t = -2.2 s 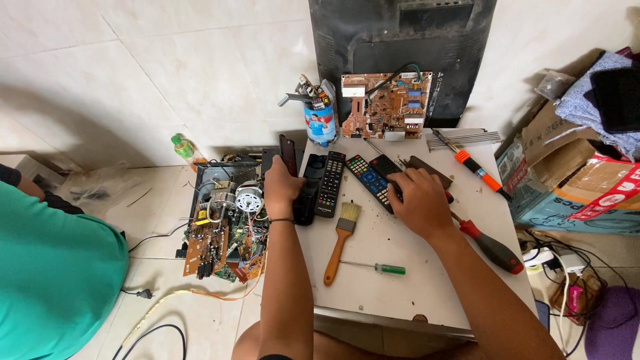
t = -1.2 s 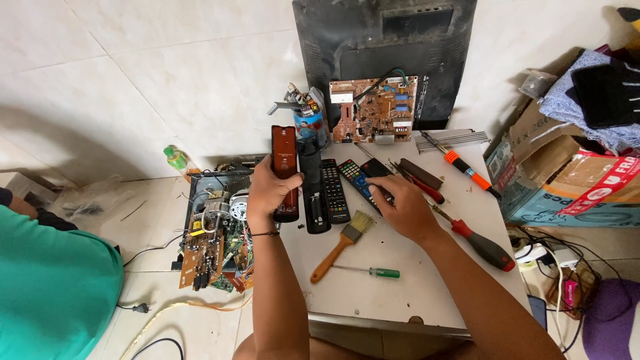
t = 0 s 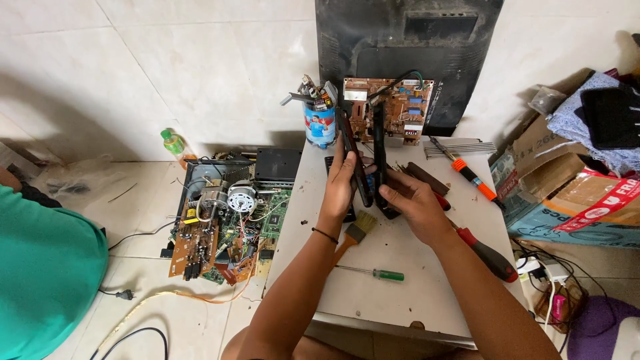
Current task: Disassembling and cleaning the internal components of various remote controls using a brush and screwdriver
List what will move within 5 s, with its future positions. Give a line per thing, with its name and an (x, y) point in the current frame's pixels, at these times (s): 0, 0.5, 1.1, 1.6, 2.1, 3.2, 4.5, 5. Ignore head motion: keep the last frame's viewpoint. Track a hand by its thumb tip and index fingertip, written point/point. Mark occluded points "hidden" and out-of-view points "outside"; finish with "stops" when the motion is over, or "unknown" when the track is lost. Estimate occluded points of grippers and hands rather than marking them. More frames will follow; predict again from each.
black remote control (keypad half with red-brown circuit board): (353, 157) (357, 157) (359, 152) (363, 155) (352, 153) (343, 153) (337, 153) (334, 151)
black remote back shell: (381, 160) (381, 157) (375, 158) (376, 161) (361, 153) (349, 152) (343, 151) (339, 149)
left hand: (351, 150)/(341, 134) (357, 155)/(346, 135) (363, 158)/(348, 138) (368, 162)/(350, 137) (348, 159)/(348, 141) (340, 153)/(349, 136) stops
right hand: (380, 188)/(378, 175) (383, 184)/(380, 170) (376, 187)/(381, 171) (373, 194)/(381, 175) (358, 206)/(376, 172) (356, 210)/(364, 180) (356, 208)/(367, 180) (361, 204)/(368, 175)

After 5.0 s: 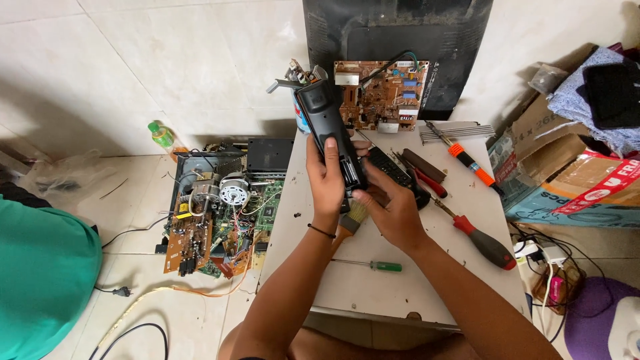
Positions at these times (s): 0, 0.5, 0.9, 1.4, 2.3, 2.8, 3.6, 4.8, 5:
black remote control (keypad half with red-brown circuit board): (327, 140) (332, 141) (331, 143) (334, 140) (336, 143) (341, 141) (327, 165) (356, 175) (350, 171)
black remote back shell: (332, 138) (338, 139) (336, 141) (338, 139) (339, 142) (345, 139) (329, 164) (356, 175) (352, 169)
left hand: (329, 140)/(332, 126) (334, 141)/(336, 126) (330, 140)/(336, 127) (337, 142)/(341, 130) (335, 137)/(341, 130) (344, 140)/(347, 126) (296, 134)/(308, 125) (325, 138)/(336, 117) (333, 136)/(324, 122)
right hand: (357, 194)/(363, 164) (361, 193)/(361, 175) (360, 194)/(362, 175) (362, 192)/(364, 175) (358, 191)/(362, 176) (359, 187)/(361, 171) (355, 197)/(352, 180) (384, 170)/(363, 182) (354, 196)/(361, 160)

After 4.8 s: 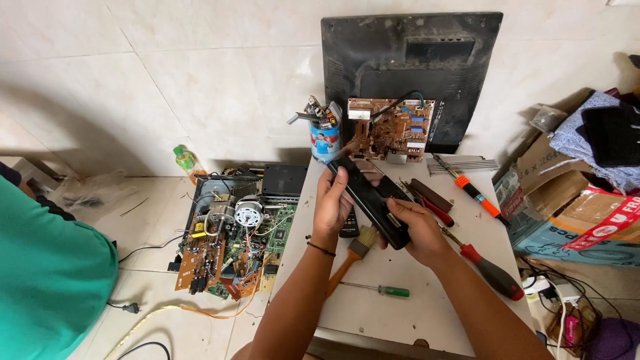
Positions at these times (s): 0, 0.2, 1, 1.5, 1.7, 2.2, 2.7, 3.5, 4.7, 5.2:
black remote control (keypad half with red-brown circuit board): (368, 201) (362, 197) (352, 209) (356, 213) (360, 211) (363, 209) (375, 202) (378, 201) hidden hidden
black remote back shell: (368, 201) (364, 195) (352, 212) hidden hidden hidden hidden hidden hidden hidden
left hand: (340, 166)/(351, 148) (348, 164)/(339, 152) (315, 166)/(337, 192) (314, 164)/(339, 187) (322, 159)/(345, 187) (326, 162)/(349, 190) (351, 167)/(358, 158) (359, 171)/(367, 159) unknown
right hand: (395, 197)/(375, 208) (366, 221)/(373, 187) (364, 227)/(366, 209) (362, 235)/(374, 228) (363, 240)/(378, 244) (366, 231)/(378, 245) (385, 204)/(373, 222) (382, 230)/(382, 208) unknown

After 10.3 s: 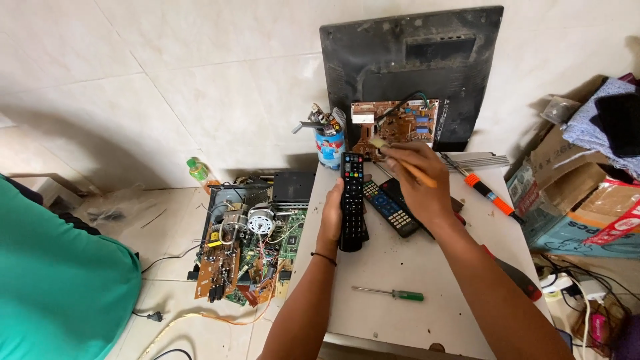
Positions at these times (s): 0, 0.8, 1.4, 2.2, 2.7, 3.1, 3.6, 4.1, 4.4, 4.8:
paintbrush with orange handle: (402, 162) (374, 148) (389, 140) (409, 139) (363, 221) (382, 148) (352, 192) (363, 205) (368, 210) (377, 188)
left hand: (338, 176)/(358, 190) (324, 183)/(342, 184) (324, 177)/(352, 189) (337, 184)/(362, 188) (332, 184)/(333, 183) (341, 182)/(351, 188) (329, 178)/(336, 177) (326, 186)/(348, 191) (326, 189)/(339, 186) (328, 187)/(344, 184)
right hand: (382, 166)/(375, 156) (362, 160)/(352, 155) (370, 160)/(361, 153) (393, 149)/(391, 130) (364, 237)/(353, 236) (374, 150)/(370, 137) (355, 203)/(347, 195) (367, 213)/(357, 208) (364, 215)/(356, 214) (373, 196)/(363, 192)

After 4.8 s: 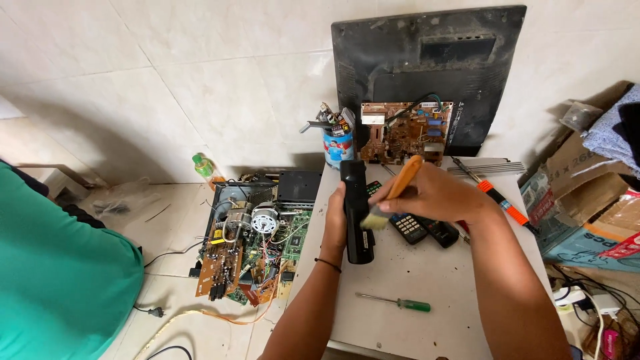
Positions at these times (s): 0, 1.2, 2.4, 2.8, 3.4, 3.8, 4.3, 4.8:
black remote control (keypad half with red-brown circuit board): (357, 212) (356, 215) (358, 215) (361, 215) (363, 216) (362, 217) (365, 219) (370, 227)
black remote back shell: (357, 212) (356, 215) (358, 215) (361, 215) (363, 216) (362, 217) (365, 219) (370, 227)
paintbrush with orange handle: (393, 193) (393, 267) (427, 256) stops
small green-handled screwdriver: (398, 301) (398, 301) (394, 209) (400, 212) (402, 213) (404, 214) (399, 211) (413, 218)
left hand: (336, 186)/(352, 184) (348, 189)/(362, 193) (351, 187)/(368, 181) (357, 188)/(372, 178) (365, 192)/(380, 185) (366, 192)/(379, 190) (371, 196)/(378, 186) (377, 199)/(386, 215)
right hand: (384, 199)/(374, 195) (406, 270)/(413, 254) (402, 214)/(383, 196) (406, 219)/(386, 199) (407, 223)/(388, 200) (405, 218)/(388, 205) (406, 218)/(390, 204) (416, 221)/(399, 212)

